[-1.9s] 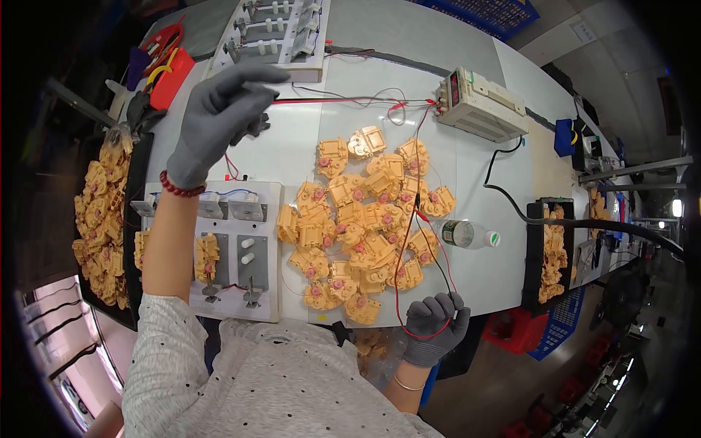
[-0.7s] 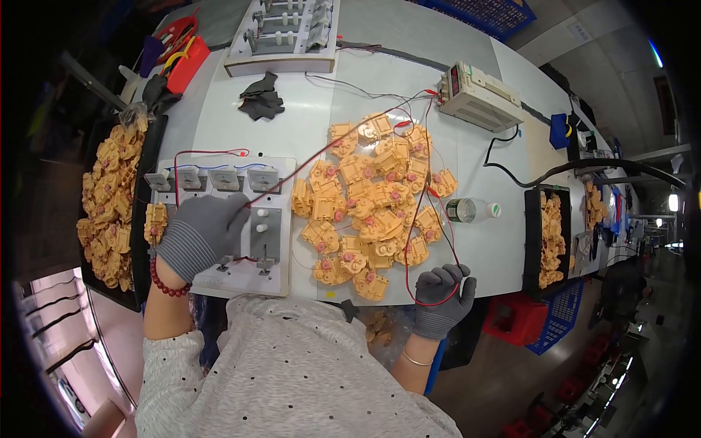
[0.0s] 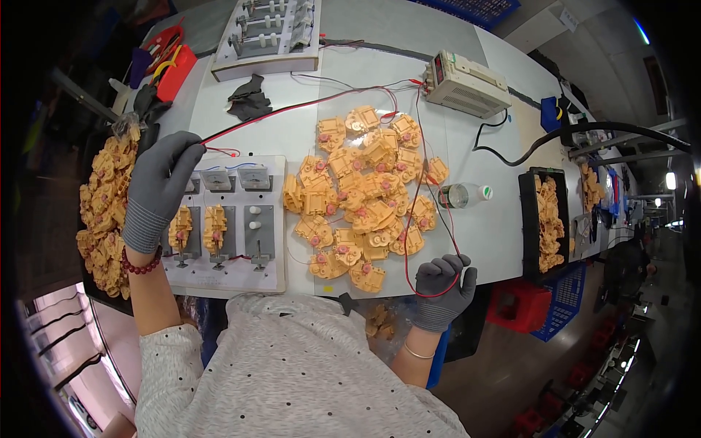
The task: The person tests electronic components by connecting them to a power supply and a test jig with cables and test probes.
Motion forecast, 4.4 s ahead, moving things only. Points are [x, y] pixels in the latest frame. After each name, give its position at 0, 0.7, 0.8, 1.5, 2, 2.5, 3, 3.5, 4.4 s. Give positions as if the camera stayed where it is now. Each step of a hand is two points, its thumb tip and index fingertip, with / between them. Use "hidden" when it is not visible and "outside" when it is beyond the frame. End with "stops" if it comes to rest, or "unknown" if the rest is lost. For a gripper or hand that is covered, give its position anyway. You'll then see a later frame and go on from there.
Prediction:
red and black jig power cable with alligator clip: [225, 131] [222, 108] [216, 96] [244, 93] [306, 106] [314, 133] stops
red and black test probe leads: [414, 290] [417, 297] [417, 297] [418, 294] [313, 205] [267, 130] [334, 198] [286, 147] [338, 249]
left hand: [196, 148]/[196, 145] [206, 120]/[204, 120] [191, 113]/[192, 112] [226, 95]/[221, 95] [324, 135]/[321, 120] [319, 167]/[332, 172] [326, 201]/[326, 223] [271, 146]/[284, 176] [355, 314]/[340, 308]
right hand: [475, 269]/[471, 262] [479, 276]/[474, 271] [479, 276]/[474, 272] [478, 270]/[470, 266] [319, 184]/[313, 176] [287, 101]/[283, 91] [380, 197]/[368, 179] [363, 211]/[350, 205] [413, 180]/[387, 175]

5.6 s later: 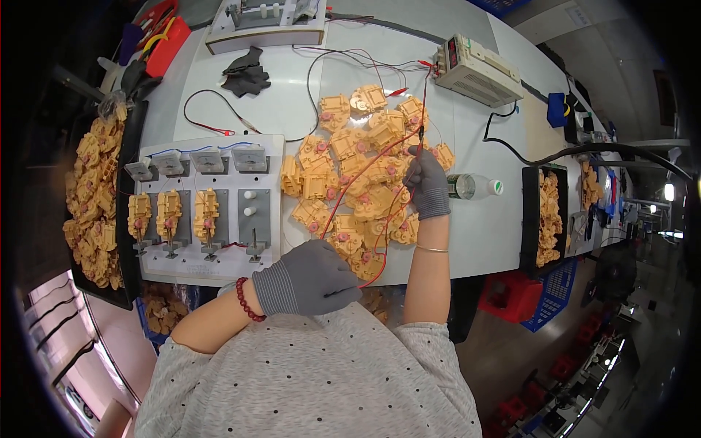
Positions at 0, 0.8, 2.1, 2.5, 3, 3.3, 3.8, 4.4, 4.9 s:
red and black test probe leads: [331, 224] [366, 242] [380, 253] [380, 247] [380, 247] [381, 243] [359, 191] [477, 267] [499, 233]
left hand: [355, 296]/[336, 290] [355, 235]/[359, 226] [415, 151]/[410, 146] [410, 149]/[407, 147] [409, 149]/[405, 148] [404, 142]/[400, 141] [346, 77]/[345, 79] [302, 90]/[306, 91] [289, 97]/[289, 98]
right hand: [413, 154]/[410, 150] [431, 151]/[427, 154] [422, 152]/[418, 155] [417, 152]/[417, 151] [418, 149]/[418, 147] [421, 152]/[420, 151] [512, 180]/[505, 171] [629, 348]/[632, 339] unknown

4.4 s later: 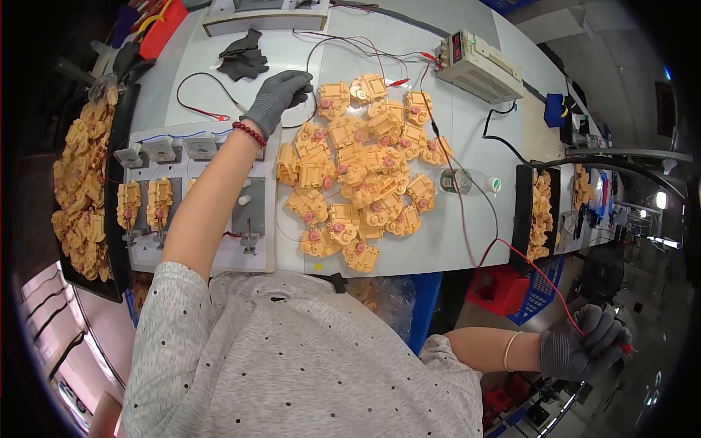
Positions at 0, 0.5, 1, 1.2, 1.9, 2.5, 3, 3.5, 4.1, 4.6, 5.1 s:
red and black jig power cable with alligator clip: [315, 101] [315, 101] [315, 101] [315, 76] outside [160, 3] [268, 58] [295, 63] [318, 44] [321, 35] [318, 35]
red and black test probe leads: [478, 265] [503, 235] [482, 244] [494, 241] [461, 226] [452, 229] [403, 222] [386, 180] [370, 169] [375, 140] [373, 131]
left hand: [305, 76]/[309, 77] [291, 82]/[290, 83] [315, 81]/[300, 69] [318, 75]/[308, 76] outside outside [257, 53]/[250, 47] [402, 78]/[393, 75] [402, 70]/[399, 66] [397, 48]/[397, 56] [398, 43]/[397, 53]

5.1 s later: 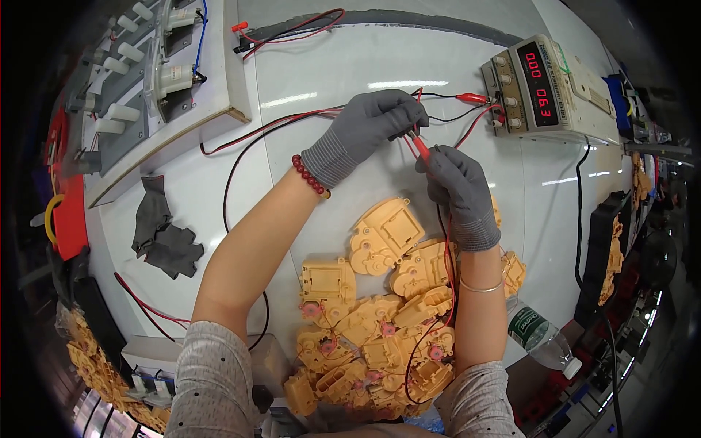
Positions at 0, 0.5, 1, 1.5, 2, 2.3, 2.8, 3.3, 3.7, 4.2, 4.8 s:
right hand: [434, 154]/[420, 167] [437, 160]/[433, 176] [452, 155]/[447, 175] [453, 155]/[450, 170] [454, 162]/[443, 172] [434, 161]/[429, 168] [447, 156]/[438, 176] [450, 153]/[442, 173] [447, 153]/[434, 175] [444, 154]/[435, 168] [460, 155]/[447, 174]

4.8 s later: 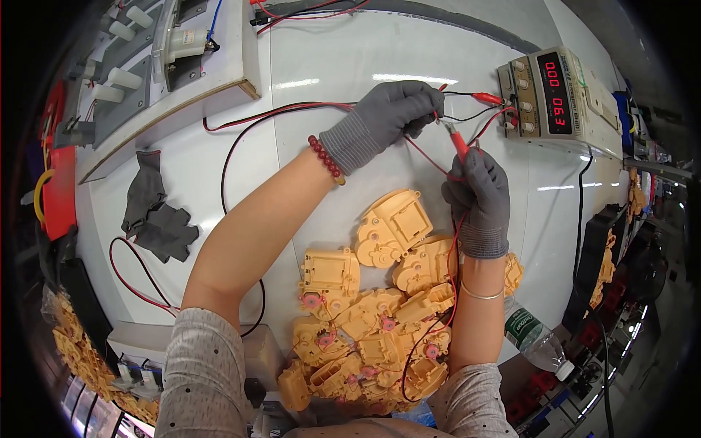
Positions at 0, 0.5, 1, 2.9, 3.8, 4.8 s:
left hand: [429, 95]/[430, 110] [420, 74]/[424, 98] [436, 91]/[433, 116] [448, 103]/[447, 123] [447, 109]/[452, 122] [450, 110]/[453, 127]
right hand: [474, 151]/[459, 169] [474, 112]/[468, 114] [471, 142]/[444, 151] unknown

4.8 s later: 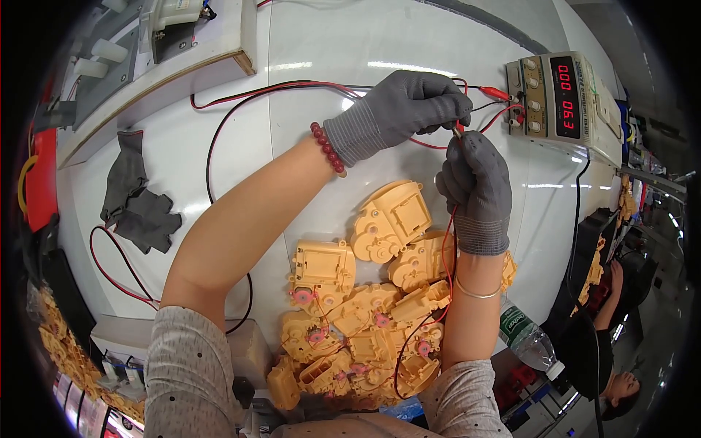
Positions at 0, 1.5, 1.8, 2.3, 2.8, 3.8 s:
red and black jig power cable with alligator clip: [222, 123] [243, 283] [243, 283] [243, 283] [243, 283] [276, 260]
red and black test probe leads: [396, 381] [398, 401] [398, 401] [398, 401] [398, 401] [463, 370]
left hand: [465, 103]/[464, 121] [208, 409]/[200, 406] [207, 402]/[203, 403] [206, 400]/[202, 399] outside [284, 209]/[292, 207]
right hand: [471, 135]/[455, 153] [245, 418]/[240, 410] [240, 411]/[241, 407] [241, 406]/[243, 405] outside [543, 297]/[519, 286]

